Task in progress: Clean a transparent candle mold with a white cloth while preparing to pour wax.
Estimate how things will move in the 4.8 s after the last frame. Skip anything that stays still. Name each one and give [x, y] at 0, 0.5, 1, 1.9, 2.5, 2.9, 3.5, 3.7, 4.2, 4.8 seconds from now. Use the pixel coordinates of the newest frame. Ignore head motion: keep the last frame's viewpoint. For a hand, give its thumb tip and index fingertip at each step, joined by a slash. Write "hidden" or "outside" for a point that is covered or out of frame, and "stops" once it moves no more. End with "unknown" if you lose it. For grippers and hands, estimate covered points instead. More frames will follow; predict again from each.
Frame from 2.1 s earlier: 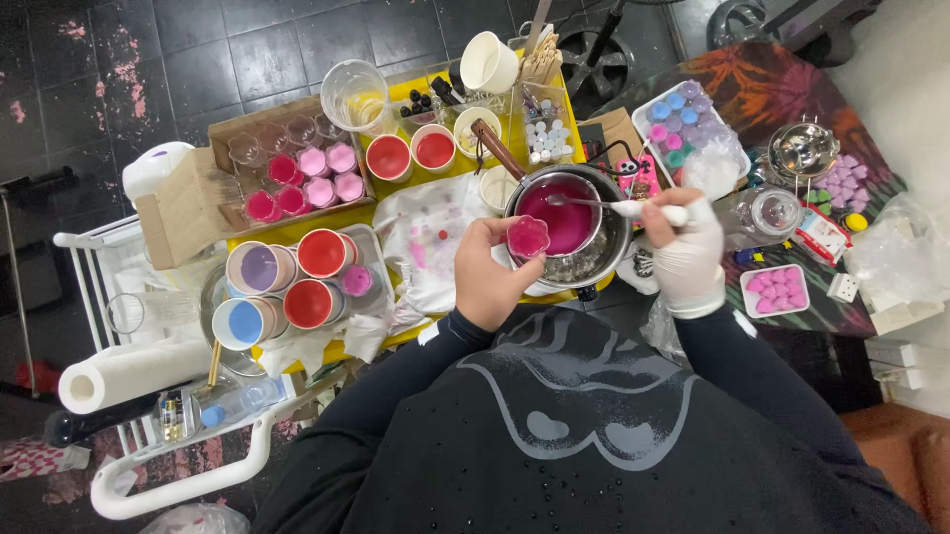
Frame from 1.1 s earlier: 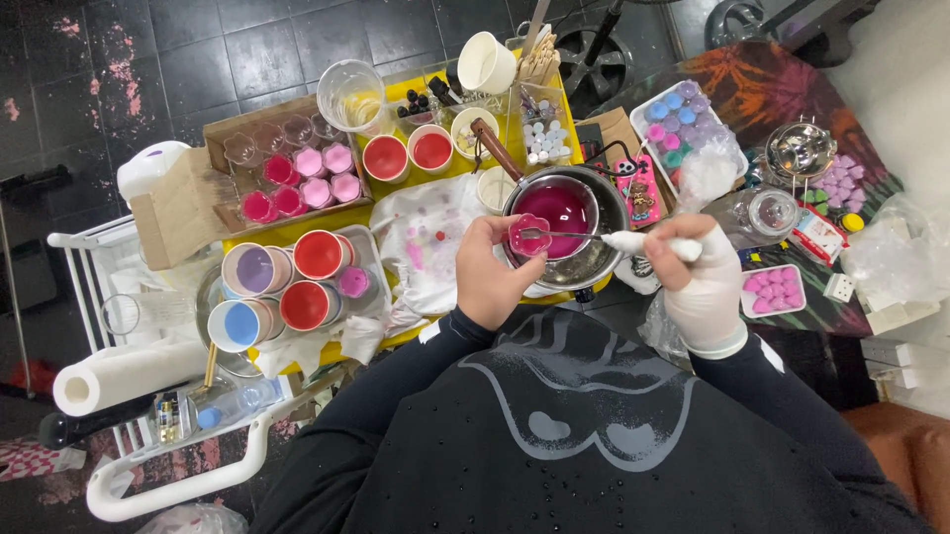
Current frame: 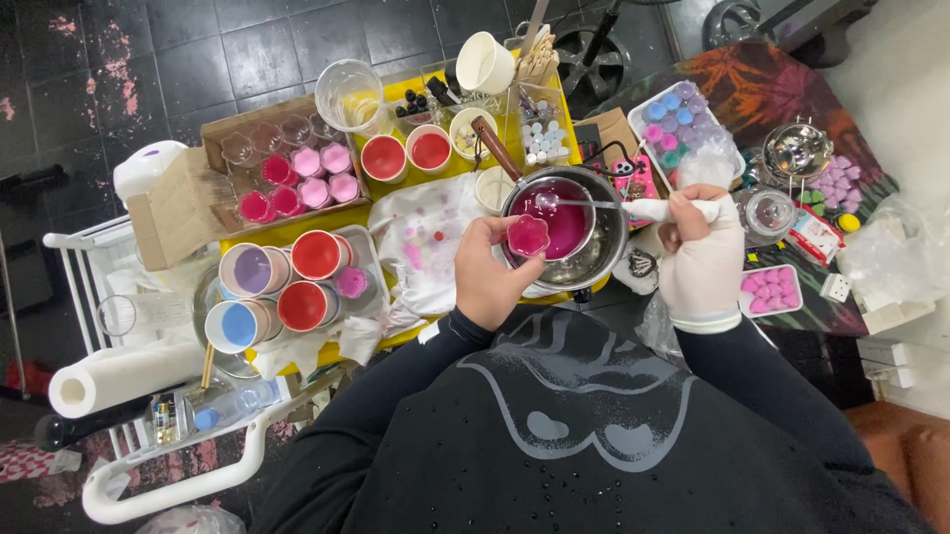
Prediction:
small metal spoon with white handle: [628, 208] [636, 224] [607, 219] [627, 228] [609, 221] [630, 217] [623, 211] [607, 222] [634, 207] [647, 211]
right hand: [679, 200]/[686, 197] [678, 243]/[692, 233] [632, 208]/[636, 205] [672, 241]/[680, 233] [644, 210]/[648, 208] [680, 212]/[688, 207] [652, 213]/[658, 207] [631, 213]/[635, 210] [688, 199]/[693, 199] [699, 211]/[706, 214]

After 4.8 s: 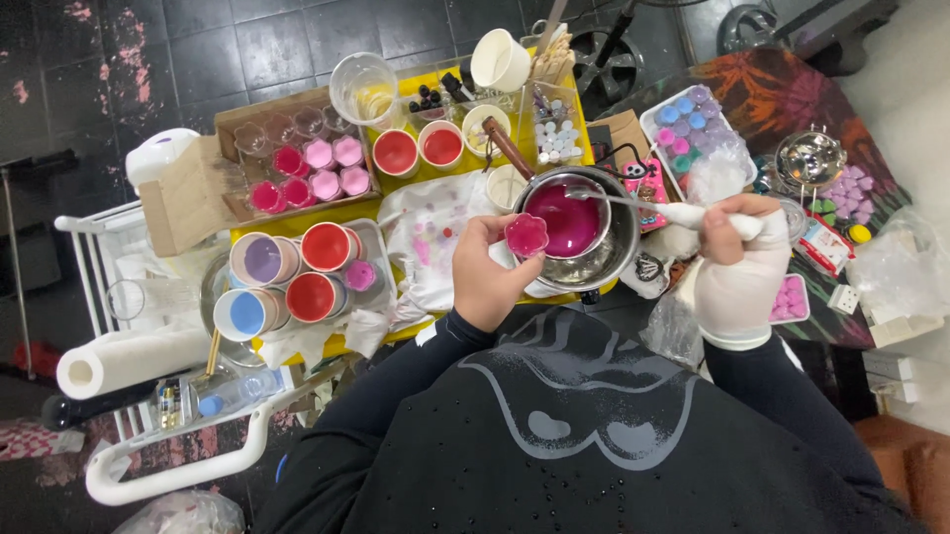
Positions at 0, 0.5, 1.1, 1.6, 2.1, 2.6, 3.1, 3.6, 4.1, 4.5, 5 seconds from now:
clear flower-shaped candle mold with pink wax: [525, 234] [451, 250] [453, 241] [454, 239] [453, 243] [447, 242] [460, 239] [496, 240] [529, 234] [557, 230] [550, 231]
small metal spoon with white handle: [663, 211] [644, 209] [632, 223] [635, 216] [641, 209] [613, 206] [612, 195] [601, 210] [646, 202] [645, 231] [634, 213]
left hand: [538, 253]/[513, 223] [464, 264]/[438, 242] [465, 253]/[442, 233] [469, 252]/[442, 232] [469, 252]/[444, 233] [462, 251]/[436, 232] [477, 251]/[448, 223] [512, 257]/[486, 223] [541, 254]/[516, 218] [566, 252]/[545, 213] [559, 252]/[536, 215]
right hand: [716, 212]/[724, 215] [689, 202]/[697, 201] [673, 217]/[681, 215] [678, 212]/[686, 210] [681, 208]/[691, 206] [638, 202]/[642, 192] [647, 187]/[649, 179] [641, 191]/[639, 195] [711, 185]/[709, 185] [700, 226]/[704, 222] [664, 202]/[662, 199]

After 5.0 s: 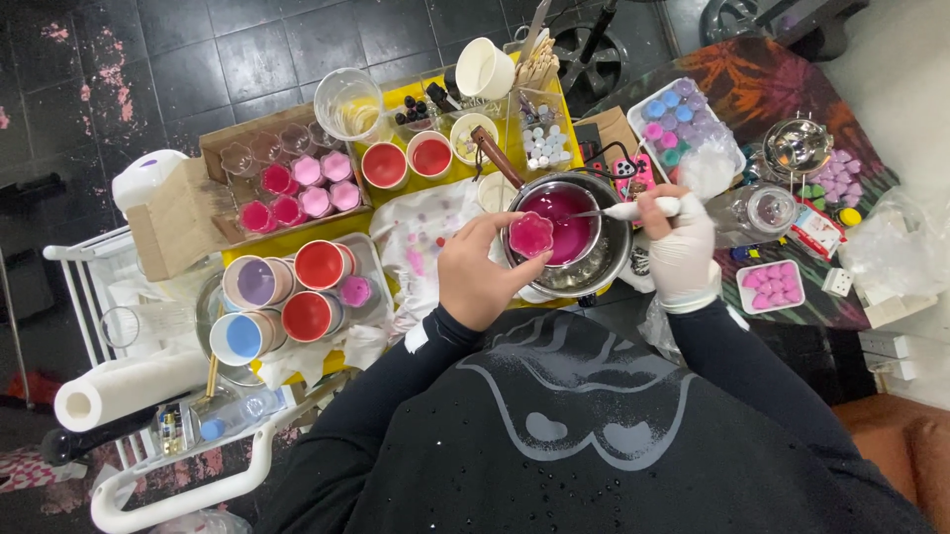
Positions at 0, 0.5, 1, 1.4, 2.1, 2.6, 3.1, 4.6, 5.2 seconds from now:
small metal spoon with white handle: [616, 212] [622, 201] [628, 223] [635, 205] [625, 204] [626, 226] [607, 215] [609, 213] [626, 211]
right hand: [644, 200]/[643, 196] [677, 180]/[674, 182] [683, 215]/[685, 211] [676, 195]/[677, 194] [683, 183]/[682, 185] [684, 223]/[685, 223] [636, 199]/[637, 198] [639, 196]/[639, 194] [685, 193]/[681, 192]

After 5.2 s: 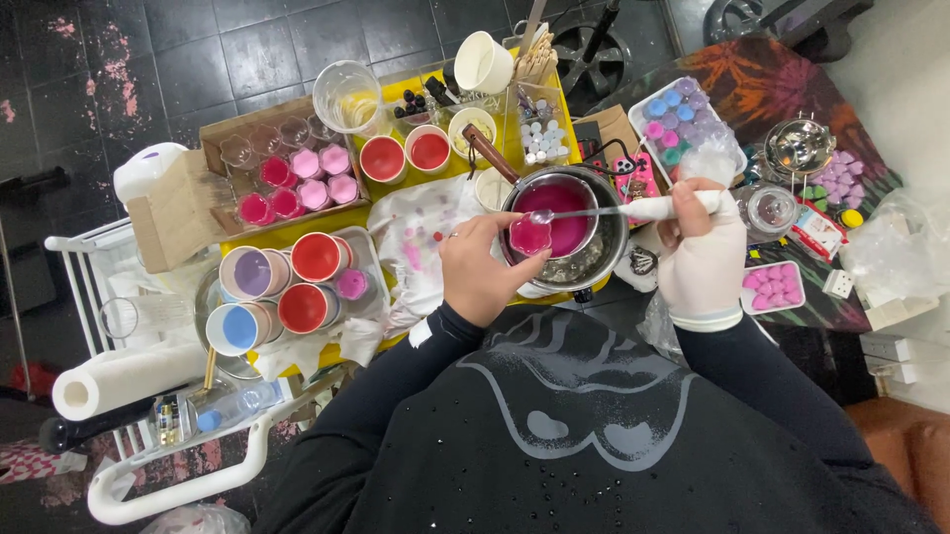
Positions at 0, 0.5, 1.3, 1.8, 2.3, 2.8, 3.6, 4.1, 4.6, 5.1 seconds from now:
small metal spoon with white handle: [625, 209] [633, 202] [631, 199] [632, 219] [603, 214] [625, 203] [615, 205] [609, 205] [612, 226] [610, 210]
right hand: [685, 191]/[681, 190] [679, 198]/[682, 196] [692, 179]/[690, 179] [688, 225]/[689, 225] [634, 196]/[634, 194] [686, 181]/[682, 182] [649, 192]/[652, 190] [660, 187]/[659, 187] [665, 215]/[666, 210] [637, 199]/[639, 195]

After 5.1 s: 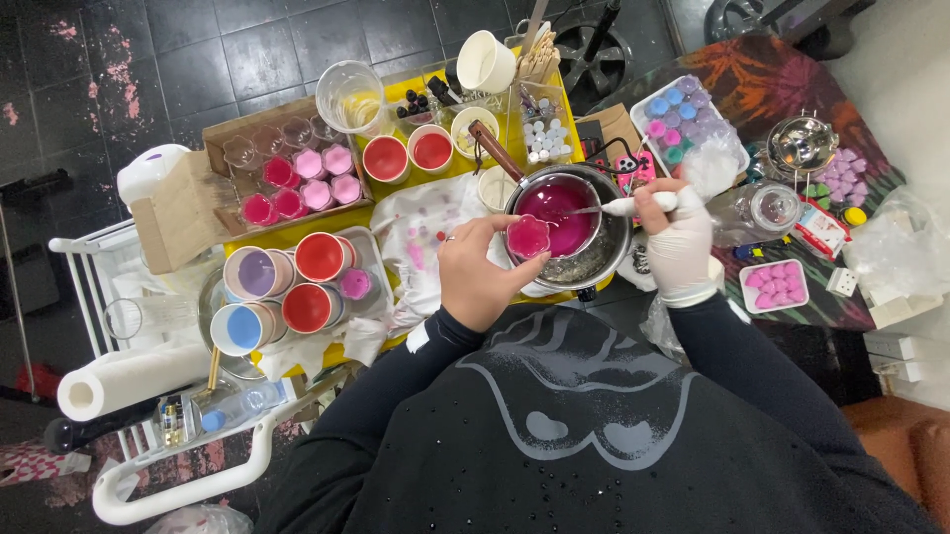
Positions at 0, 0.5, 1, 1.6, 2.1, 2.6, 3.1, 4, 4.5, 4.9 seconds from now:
clear flower-shaped candle mold with pink wax: [528, 237] [526, 239] [535, 235] [527, 236] [533, 235] [535, 228] [527, 235] [546, 224] [537, 208] [534, 213]
small metal spoon with white handle: [613, 208] [615, 203] [625, 227] [610, 214] [636, 201] [650, 209] [610, 210] [643, 222] [664, 187] [617, 202]
left hand: [542, 255]/[514, 226] [540, 258]/[512, 228] [548, 255]/[520, 225] [542, 253]/[514, 224] [545, 254]/[518, 224] [547, 246]/[523, 218] [543, 252]/[514, 225] [556, 246]/[532, 209] [550, 229]/[527, 188] [547, 234]/[521, 194]
right hand: [640, 196]/[642, 192] [666, 182]/[663, 184] [678, 221]/[684, 214] [640, 197]/[640, 195] [699, 182]/[697, 184] [709, 213]/[709, 214] [648, 193]/[647, 191] [695, 232]/[706, 224] [718, 182]/[718, 189] [642, 192]/[644, 189]

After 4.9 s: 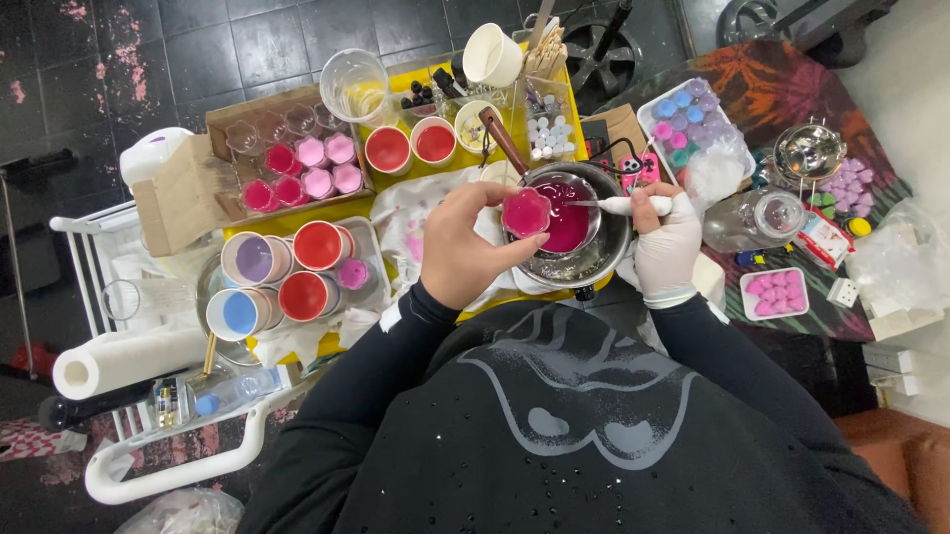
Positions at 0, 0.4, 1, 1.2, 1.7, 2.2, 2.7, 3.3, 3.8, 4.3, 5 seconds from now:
clear flower-shaped candle mold with pink wax: [525, 214] [518, 227] [524, 227] [527, 227] [519, 229] [525, 233] [536, 229] [521, 229] [452, 235] [440, 241] [450, 243]
small metal spoon with white handle: [613, 205] [606, 207] [624, 211] [611, 228] [610, 212] [622, 203] [627, 228] [606, 211] [594, 192] [583, 200] [590, 200]
left hand: [537, 236]/[512, 195] [532, 247]/[502, 213] [536, 247]/[511, 212] [540, 247]/[515, 212] [531, 246]/[508, 214] [537, 253]/[512, 219] [549, 248]/[524, 213] [534, 248]/[511, 216] [469, 250]/[440, 225] [455, 252]/[431, 233] [465, 262]/[434, 228]
right hand: [638, 196]/[641, 193] [642, 192]/[643, 193] [684, 198]/[684, 197] [660, 229]/[665, 224] [636, 201]/[640, 198] [676, 190]/[674, 192] [682, 230]/[688, 225] [634, 199]/[638, 195] [616, 196]/[624, 183] [612, 211]/[621, 183] [610, 216]/[628, 162]

